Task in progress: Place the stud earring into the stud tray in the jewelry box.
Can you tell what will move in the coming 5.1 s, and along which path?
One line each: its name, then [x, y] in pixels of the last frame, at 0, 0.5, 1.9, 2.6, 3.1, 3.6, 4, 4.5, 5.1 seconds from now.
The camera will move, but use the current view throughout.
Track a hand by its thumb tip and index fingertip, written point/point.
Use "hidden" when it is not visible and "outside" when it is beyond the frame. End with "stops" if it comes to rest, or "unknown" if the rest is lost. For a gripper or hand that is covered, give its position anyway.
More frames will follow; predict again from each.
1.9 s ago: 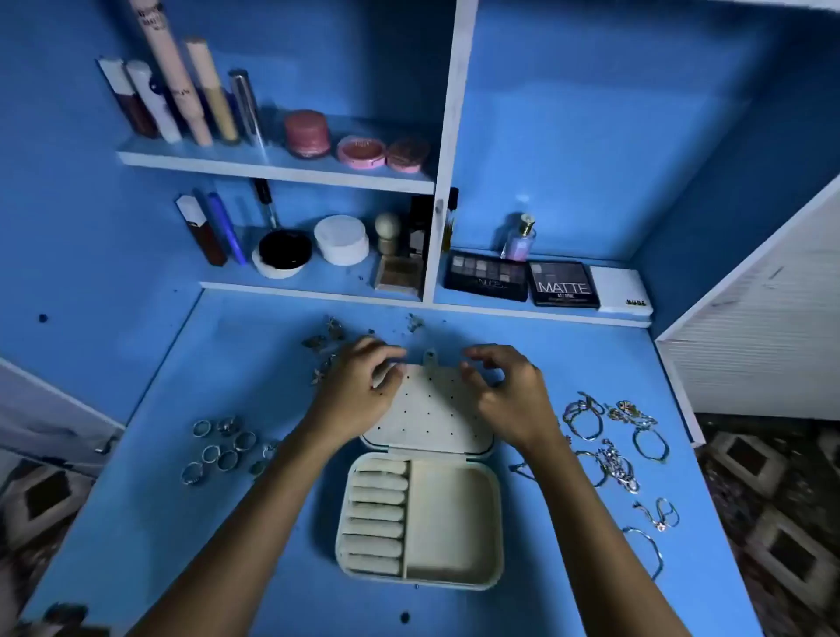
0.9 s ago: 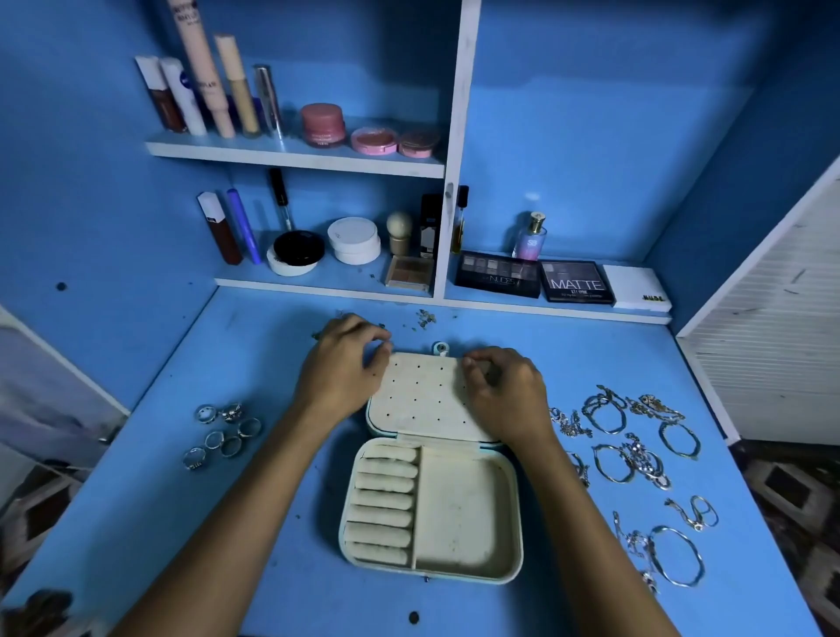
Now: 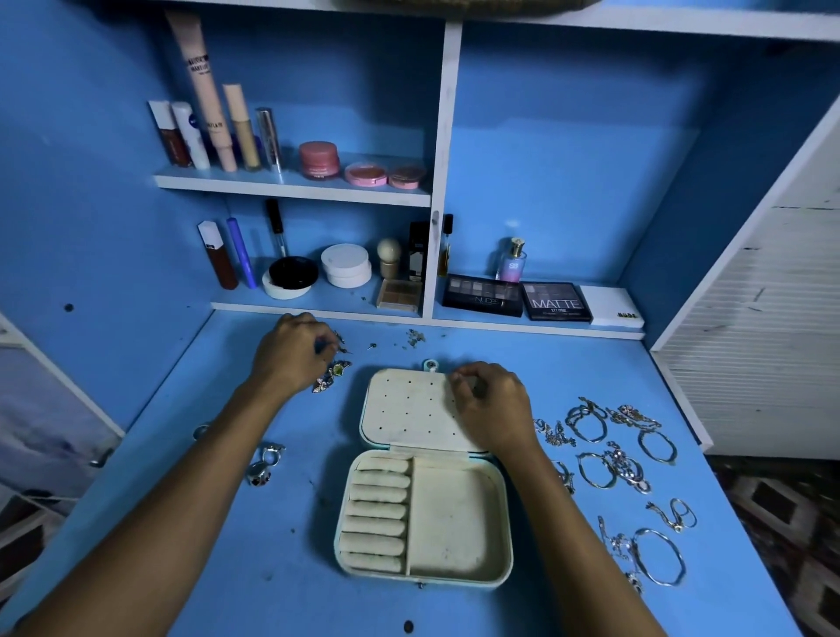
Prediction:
left hand: [331, 347]/[335, 346] [334, 345]/[340, 344] [383, 394]/[384, 374] [378, 386]/[381, 377] [381, 393]/[382, 384] [388, 386]/[392, 381] [388, 380]/[383, 363] stops
right hand: [455, 376]/[453, 377] [455, 375]/[453, 376] [454, 375]/[454, 375] [455, 375]/[455, 374] [455, 375]/[455, 374] [456, 376]/[454, 375] [456, 366]/[453, 372] [409, 338]/[405, 339] [399, 336]/[395, 338]

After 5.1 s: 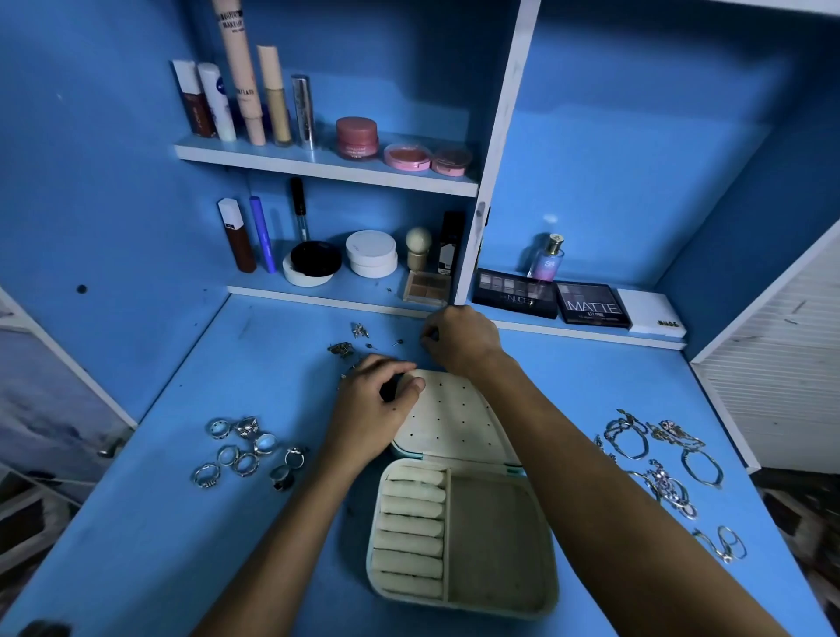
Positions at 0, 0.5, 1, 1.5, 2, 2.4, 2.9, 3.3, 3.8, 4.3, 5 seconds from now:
white perforated stud tray panel: [454, 418] [466, 414] [475, 421] [484, 486] [476, 509] [477, 521] [476, 526] [477, 528] [477, 531] [477, 533] [477, 538]
tiny earring back: hidden hidden hidden hidden hidden [416, 480] [404, 498] [401, 505] [400, 510] [401, 511] hidden
left hand: [420, 380]/[416, 367] [419, 377]/[419, 363] [421, 384]/[418, 365] [404, 481]/[396, 474] [391, 512]/[395, 505] [391, 513]/[383, 509] [390, 516]/[375, 506] [387, 514]/[373, 502] stops
right hand: [428, 333]/[422, 335] [473, 324]/[463, 332] [513, 316]/[506, 311] [488, 379]/[486, 375] [451, 445]/[443, 440] [424, 489]/[420, 459] [409, 501]/[402, 466] [406, 502]/[394, 476] [407, 503]/[393, 485] [410, 501]/[393, 488] [406, 501]/[393, 494]

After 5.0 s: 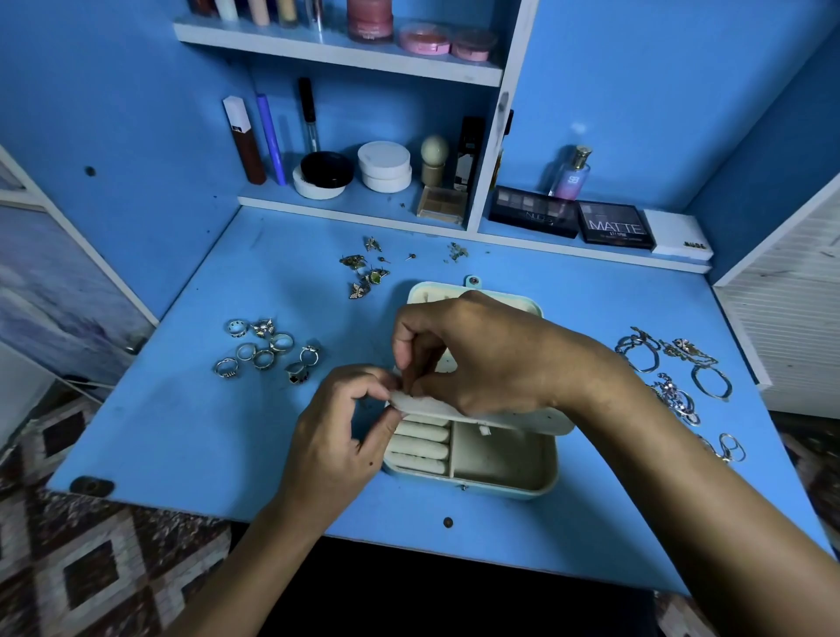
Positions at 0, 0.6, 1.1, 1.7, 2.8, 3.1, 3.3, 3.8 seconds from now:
white perforated stud tray panel: [483, 418] [427, 414] [444, 404] [483, 322] [473, 319] stops
left hand: [393, 400]/[382, 387] [393, 401]/[380, 393] [393, 393]/[386, 384] [429, 296]/[416, 276] [410, 299]/[420, 278] [400, 287]/[405, 276] [380, 270]/[382, 262] [376, 275]/[367, 274]
right hand: [416, 384]/[403, 372] [406, 390]/[398, 375] [420, 376]/[425, 363] [541, 268]/[530, 275] [495, 284]/[513, 281] stops

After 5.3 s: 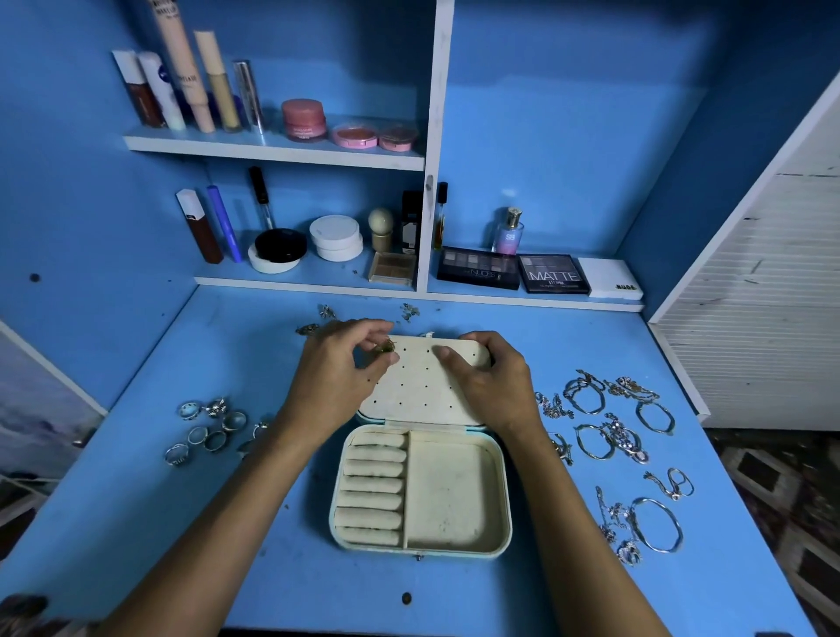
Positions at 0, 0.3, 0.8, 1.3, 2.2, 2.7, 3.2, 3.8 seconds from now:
left hand: [394, 357]/[390, 329] [397, 361]/[389, 342] [402, 366]/[396, 347] [410, 363]/[404, 346] [403, 351]/[388, 334] [403, 352]/[387, 340] [403, 354]/[388, 340] [402, 351]/[388, 333]
right hand: [438, 345]/[460, 341] [438, 345]/[460, 341] [439, 346]/[461, 341] [438, 346]/[459, 343] [445, 340]/[457, 346] [414, 316]/[412, 320] [400, 315]/[400, 311] [417, 302]/[413, 307]

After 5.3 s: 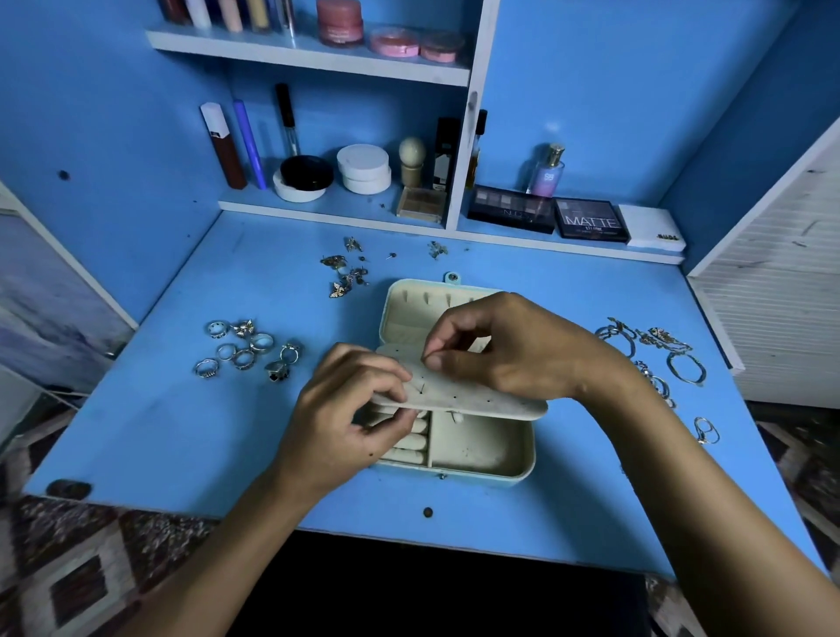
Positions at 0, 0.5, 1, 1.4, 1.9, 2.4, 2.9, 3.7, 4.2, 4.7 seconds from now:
white perforated stud tray panel: [457, 393] [453, 400] [451, 406] [450, 407] [449, 409] [415, 405] [447, 381] [456, 307] [453, 311] [449, 318]
tiny earring back: [424, 360] [423, 382] [421, 386] [420, 392] [420, 386] [421, 380] [422, 374] hidden hidden hidden
left hand: [414, 393]/[399, 389] [413, 398]/[394, 386] [410, 400]/[388, 388] [410, 401]/[386, 389] [410, 402]/[386, 389] [406, 405]/[383, 397] [416, 381]/[393, 374] [428, 280]/[409, 251] [404, 299]/[395, 267] [389, 295]/[393, 282]
right hand: [431, 360]/[430, 365] [427, 377]/[423, 385] [424, 380]/[420, 386] [423, 385]/[415, 387] [423, 385]/[416, 390] [423, 390]/[417, 397] [434, 353]/[423, 347] [503, 257]/[505, 260] [487, 271]/[495, 267] [485, 280]/[494, 277]

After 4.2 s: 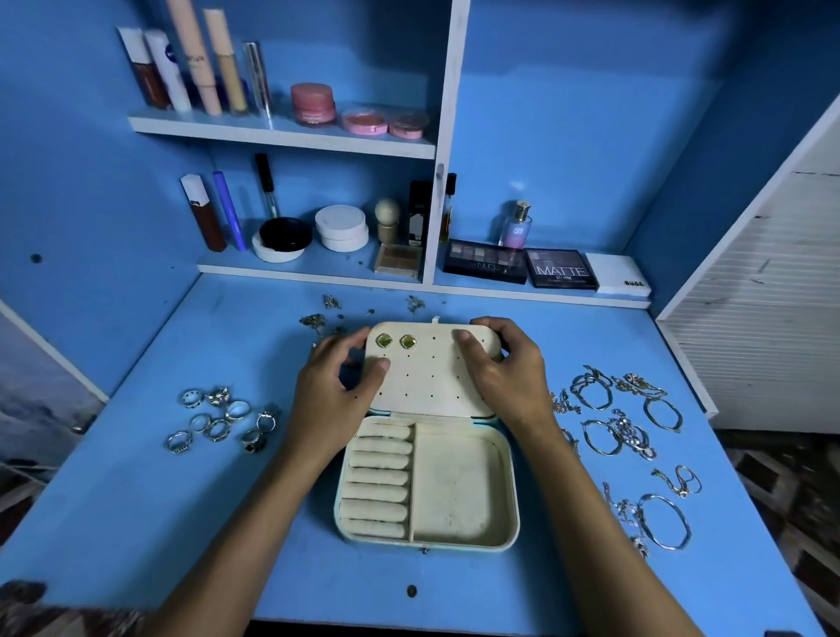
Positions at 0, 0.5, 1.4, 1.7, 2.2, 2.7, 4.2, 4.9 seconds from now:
silver stud earring: hidden hidden hidden hidden [369, 308] [411, 330] [438, 345] [430, 348]
left hand: [382, 360]/[372, 327] [367, 356]/[371, 341] [317, 319]/[318, 316] [314, 313]/[320, 313] [360, 310]/[363, 308] [422, 340]/[423, 320] [442, 352]/[443, 345] [433, 355]/[412, 322]

